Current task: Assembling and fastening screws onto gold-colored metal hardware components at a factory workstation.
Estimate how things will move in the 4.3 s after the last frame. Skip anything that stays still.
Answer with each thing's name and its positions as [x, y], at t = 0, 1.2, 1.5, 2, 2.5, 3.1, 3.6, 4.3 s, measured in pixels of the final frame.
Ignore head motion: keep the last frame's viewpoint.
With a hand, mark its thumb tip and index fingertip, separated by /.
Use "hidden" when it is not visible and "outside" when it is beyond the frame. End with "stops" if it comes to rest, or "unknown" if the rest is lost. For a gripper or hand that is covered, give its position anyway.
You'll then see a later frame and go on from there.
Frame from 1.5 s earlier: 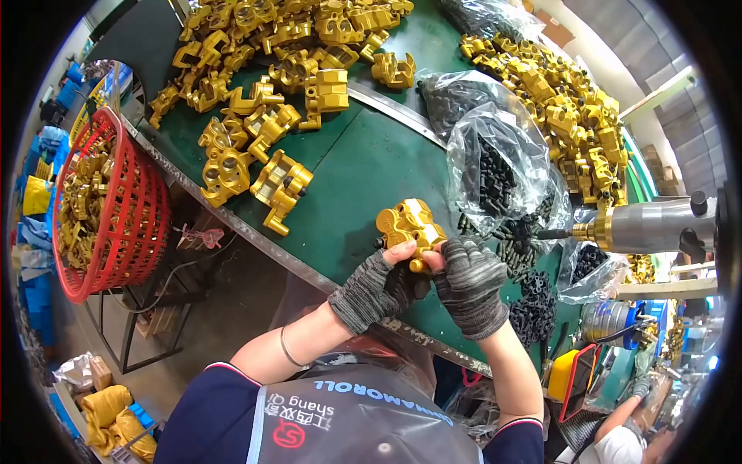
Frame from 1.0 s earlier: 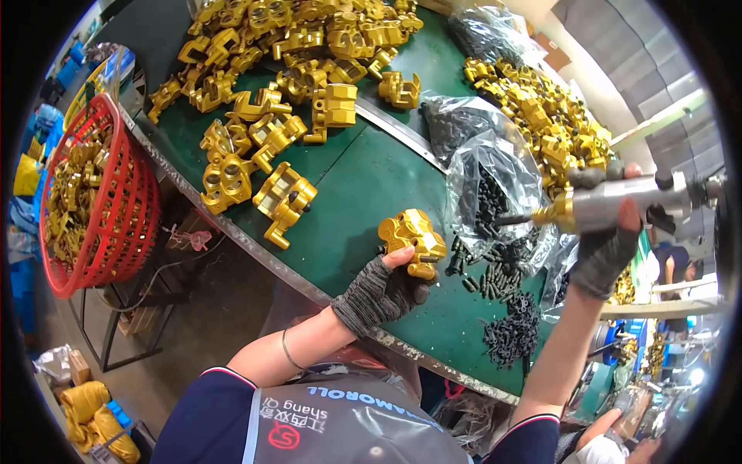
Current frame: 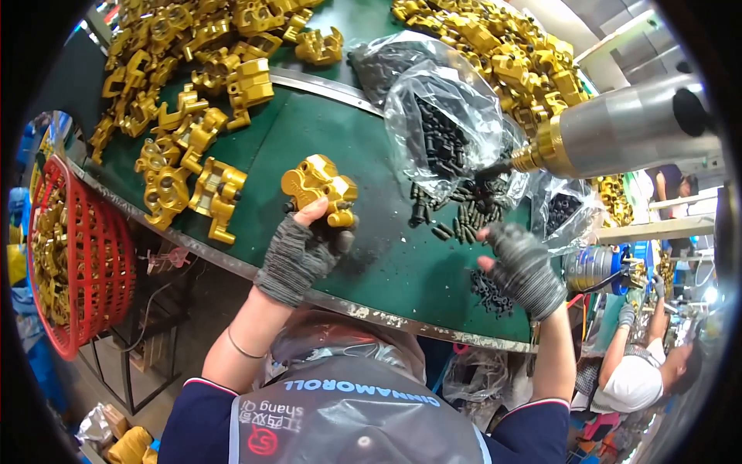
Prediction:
gold brake caliper: [320, 189] [384, 224] [382, 224] [377, 228] [378, 252] [386, 261] [391, 266] [430, 164]
left hand: [322, 200]/[334, 190] [400, 251]/[403, 240] [406, 249]/[400, 236] [399, 250]/[398, 238] [365, 247]/[360, 222] [379, 268]/[372, 228] [383, 278]/[384, 242] [381, 223]/[371, 184]
right hand: [485, 256]/[485, 230] [433, 264]/[430, 251] [420, 264]/[422, 251] [415, 263]/[418, 255] [487, 196]/[497, 184] [420, 241]/[411, 225] [410, 241]/[413, 224] [467, 145]/[423, 136]

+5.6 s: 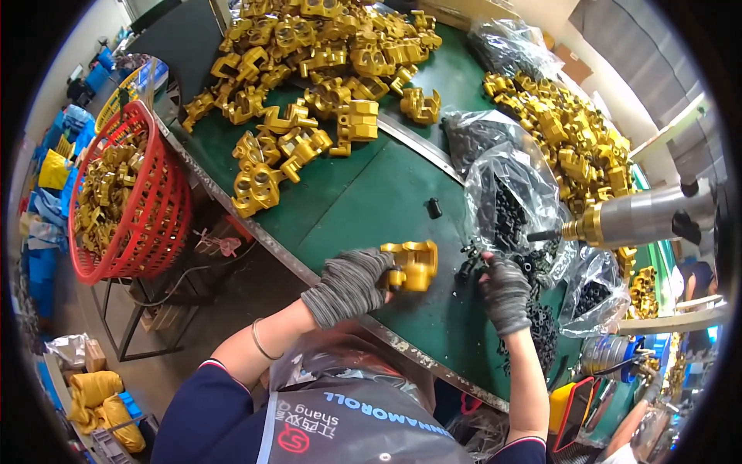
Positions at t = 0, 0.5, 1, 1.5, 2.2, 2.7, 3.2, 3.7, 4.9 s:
silver pneumatic screwdriver: [638, 217] [638, 217] [638, 217] [628, 199] [615, 249] [663, 196] stops
gold brake caliper: [409, 266] [431, 262] [435, 261] [438, 258] [437, 259] [416, 261] [417, 263] [416, 264] [402, 298]
left hand: [383, 285]/[393, 263] [431, 277]/[446, 274] [435, 277]/[454, 275] [433, 266]/[450, 265] [429, 265]/[448, 266] [420, 282]/[425, 275] [431, 290]/[434, 292] [429, 293]/[436, 290] [388, 276]/[384, 243]
right hand: [485, 275]/[487, 258] [458, 281]/[464, 276] [454, 281]/[464, 278] [655, 193]/[638, 157] [674, 288]/[631, 184] [513, 334]/[517, 328] [452, 301]/[446, 294] [441, 299]/[441, 294] [490, 298]/[493, 284]

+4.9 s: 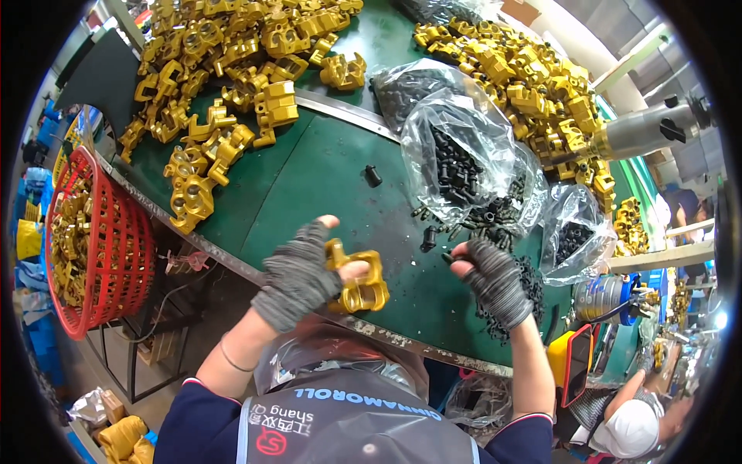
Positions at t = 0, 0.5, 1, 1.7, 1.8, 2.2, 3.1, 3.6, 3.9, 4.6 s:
gold brake caliper: [357, 282] [386, 294] [386, 291] [402, 248] [429, 203] [558, 75] hidden hidden hidden hidden
gold brake caliper: [276, 107] [276, 107] [276, 107] [276, 107] [276, 107] [276, 107] [318, 153] [331, 248] [342, 237] [355, 235]
gold brake caliper: [228, 145] [228, 145] [228, 145] [228, 145] [228, 145] [228, 145] [274, 171] [265, 168] [265, 166] [287, 175]
gold brake caliper: [209, 122] [209, 122] [209, 122] [209, 122] [209, 122] [209, 122] [252, 124] [268, 115] stops
left hand: [340, 261]/[329, 227] [388, 289]/[394, 242] [383, 286]/[392, 240] [399, 250]/[381, 190] [383, 231]/[365, 177] [315, 229]/[310, 210] [256, 171]/[251, 157] [193, 141]/[195, 123] [264, 198]/[261, 173] [436, 260]/[439, 254]
right hand: [457, 263]/[458, 248] [403, 269]/[408, 252] [396, 269]/[400, 256] [405, 273]/[409, 230] [458, 189]/[438, 167] [567, 57]/[558, 51] [315, 166]/[316, 132] [292, 215]/[284, 186] [357, 217]/[355, 197] [464, 170]/[468, 156]

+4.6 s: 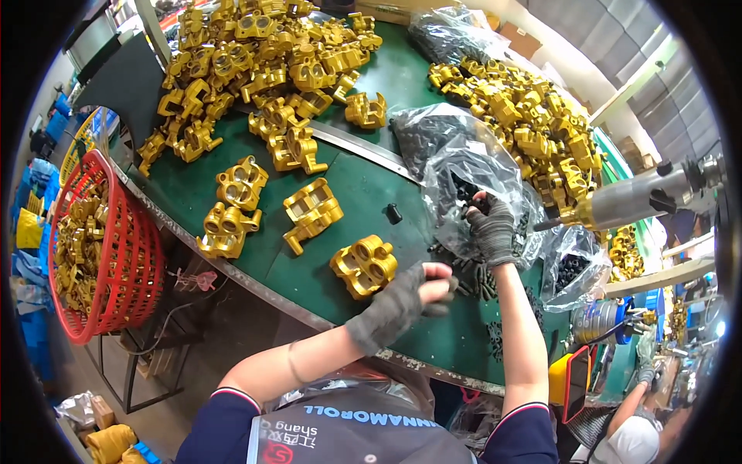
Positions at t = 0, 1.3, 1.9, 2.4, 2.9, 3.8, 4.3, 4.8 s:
gold brake caliper: [364, 266] [364, 266] [364, 266] [364, 266] [364, 266] [404, 276] [413, 284] [420, 294]
left hand: [449, 290]/[451, 285] [393, 331]/[409, 315] [418, 319]/[441, 294] [423, 297]/[422, 303] [414, 342]/[409, 348] [400, 307]/[394, 289] [404, 310]/[400, 295] [405, 318]/[406, 298]
right hand: [469, 208]/[474, 195] [360, 268]/[363, 248] [393, 289]/[402, 276] [448, 305]/[456, 296] [424, 354]/[421, 347] [430, 300]/[435, 293] [433, 310]/[445, 300] [443, 266]/[449, 256]

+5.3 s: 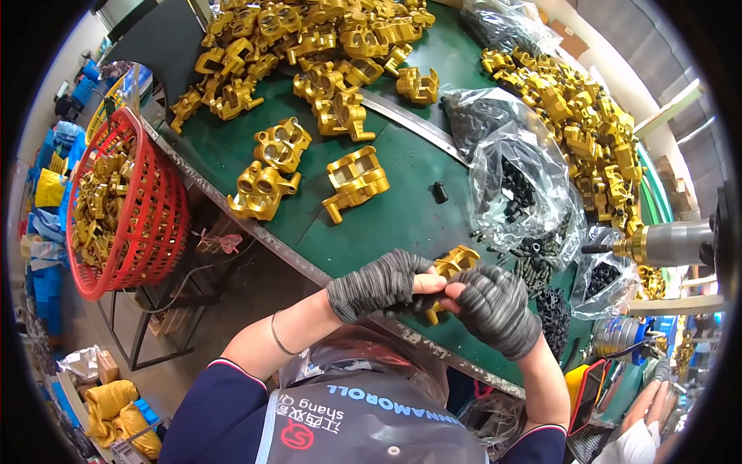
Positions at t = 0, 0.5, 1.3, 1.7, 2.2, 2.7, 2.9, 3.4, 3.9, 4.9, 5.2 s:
gold brake caliper: [357, 179] [357, 179] [397, 213] [405, 218] [413, 219] stops
gold brake caliper: [343, 116] [343, 116] [343, 116] [343, 116] [343, 116] [343, 116] [343, 116] [335, 110] [367, 193] [341, 216] [349, 253]
left hand: [446, 283]/[439, 298] [389, 253]/[391, 242] [399, 236]/[391, 229] [402, 241]/[395, 232] [392, 224]/[401, 230] [381, 258]/[385, 271] [358, 253]/[359, 241] [378, 127]/[370, 130] [379, 216]/[382, 223] [360, 240]/[350, 221] [283, 193]/[286, 194]
right hand: [456, 292]/[453, 288] [409, 259]/[411, 250] [416, 222]/[421, 210] [428, 233]/[435, 220] [397, 258]/[399, 242] [393, 269]/[381, 258] [371, 251]/[366, 236] [407, 216]/[410, 210] [399, 204]/[403, 198] [392, 212]/[398, 194] [362, 263]/[353, 229]

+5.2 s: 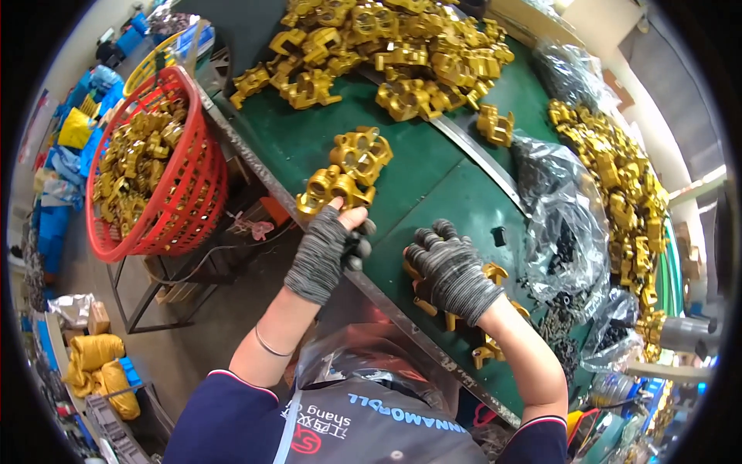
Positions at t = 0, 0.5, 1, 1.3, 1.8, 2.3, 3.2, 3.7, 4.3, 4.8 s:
gold brake caliper: [424, 284] [459, 290] stops
gold brake caliper: [330, 194] [406, 241] [418, 241] [418, 241] [419, 240] [426, 241] [423, 251] stops
gold brake caliper: [361, 154] [361, 154] [361, 154] [361, 154] [361, 154] [361, 154] [361, 154] [361, 154] [355, 148] [359, 170]
gold brake caliper: [495, 125] [495, 125] [495, 125] [495, 125] [495, 125] [495, 125] [495, 125] [495, 125] [483, 119] [489, 163]
left hand: [361, 208]/[360, 208] [395, 260]/[394, 250] [446, 302]/[446, 309] [437, 304]/[439, 294] [411, 252]/[405, 244] [428, 264]/[417, 255] [397, 419]/[451, 385] [372, 182]/[392, 157] [333, 163]/[345, 147] [347, 180]/[341, 190]
right hand: [417, 289]/[414, 254] [494, 237]/[507, 228] [443, 318]/[441, 301] [445, 310]/[445, 296] [452, 256]/[459, 254] [437, 255]/[444, 242] [494, 336]/[492, 322] [547, 359]/[524, 351] [478, 133]/[494, 112] [499, 176]/[503, 162]

